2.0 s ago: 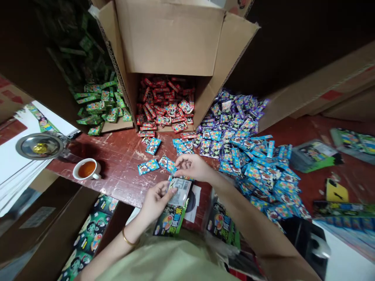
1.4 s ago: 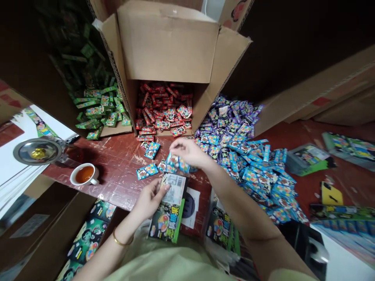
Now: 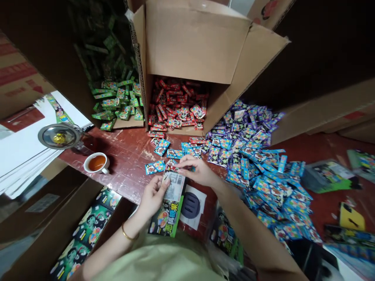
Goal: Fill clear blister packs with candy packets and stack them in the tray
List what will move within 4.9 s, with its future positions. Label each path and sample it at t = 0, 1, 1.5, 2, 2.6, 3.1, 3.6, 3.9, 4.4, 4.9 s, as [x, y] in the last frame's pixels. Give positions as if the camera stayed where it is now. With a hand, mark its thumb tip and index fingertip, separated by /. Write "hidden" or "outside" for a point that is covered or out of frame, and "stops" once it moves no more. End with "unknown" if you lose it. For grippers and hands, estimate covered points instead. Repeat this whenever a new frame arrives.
clear blister pack with black and green card: [168, 205] [148, 185] [167, 204] [183, 222] stops
green candy packet: hidden [124, 116] [188, 141] [201, 171] [199, 185] [195, 183] [193, 184] [193, 186] hidden hidden
left hand: [170, 180]/[169, 184] [141, 173]/[147, 173] [167, 179]/[168, 179] [185, 198]/[183, 197] [190, 201]/[186, 196] [189, 199]/[186, 195] [190, 201]/[186, 195] [190, 199]/[187, 194] [188, 202]/[182, 176] [186, 193]/[183, 190]
right hand: [179, 170]/[175, 167] [124, 125]/[123, 114] [191, 135]/[183, 139] [202, 173]/[202, 160] [204, 184]/[203, 177] [198, 180]/[195, 174] [196, 179]/[195, 174] [198, 185]/[198, 180] [196, 193]/[194, 191] [197, 195]/[197, 193]

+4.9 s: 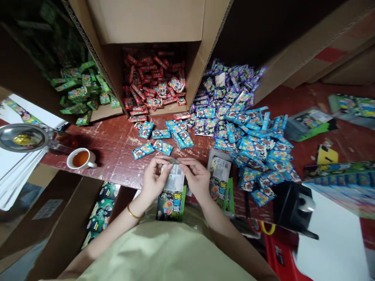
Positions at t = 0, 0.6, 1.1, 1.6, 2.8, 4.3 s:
clear blister pack with black and green card: [172, 192] [175, 194] [136, 170] [138, 173] stops
dark round plastic disc: [183, 177] [183, 177] [183, 177] [198, 167] hidden [185, 180]
white label sheet: [191, 181] [191, 181] [191, 181] [191, 181] [182, 176] [178, 177]
left hand: [171, 165]/[167, 163] [175, 166]/[175, 172] [131, 147]/[125, 145] [157, 166]/[158, 156] [178, 168]/[177, 157] [176, 163]/[168, 170]
right hand: [181, 165]/[181, 163] [184, 167]/[184, 167] [199, 162]/[200, 156] [192, 169]/[193, 158] [199, 164]/[201, 171] [182, 189]/[179, 178]

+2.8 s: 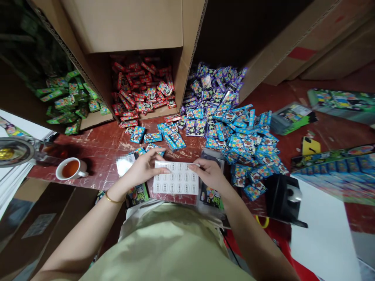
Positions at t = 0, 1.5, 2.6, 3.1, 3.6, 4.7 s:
clear blister pack with black and green card: [132, 180] [132, 180] [132, 180] [139, 176] [163, 200] [165, 200]
white label sheet: [176, 178] [171, 179] [164, 181] stops
left hand: [168, 170]/[168, 160] [169, 166]/[161, 173] [160, 170]/[159, 159] [151, 186]/[120, 166] [171, 170]/[166, 166] [177, 170]/[170, 165]
right hand: [189, 165]/[192, 172] [176, 191]/[172, 180] [200, 162]/[206, 148] [156, 173]/[170, 145] [182, 157]/[193, 139] [171, 166]/[169, 152]

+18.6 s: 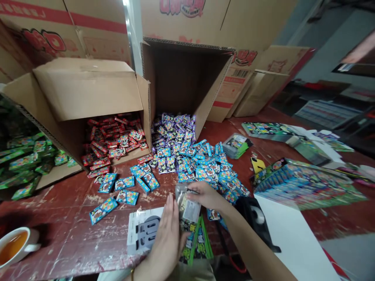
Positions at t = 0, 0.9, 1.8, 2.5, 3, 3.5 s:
clear blister pack with black and green card: [187, 220] [177, 230] [149, 209] [147, 240] [144, 239] [142, 242]
blue candy packet: hidden hidden hidden [204, 170] [165, 171] [154, 183]
left hand: [183, 229]/[178, 203] [157, 229]/[155, 238] [152, 182]/[150, 184] [135, 204]/[140, 206] [139, 205]/[146, 211] [137, 206]/[145, 216]
right hand: [184, 197]/[188, 201] [197, 195]/[195, 203] [158, 226]/[160, 211] [205, 173]/[206, 170] [162, 177]/[163, 167] [149, 180]/[151, 175]

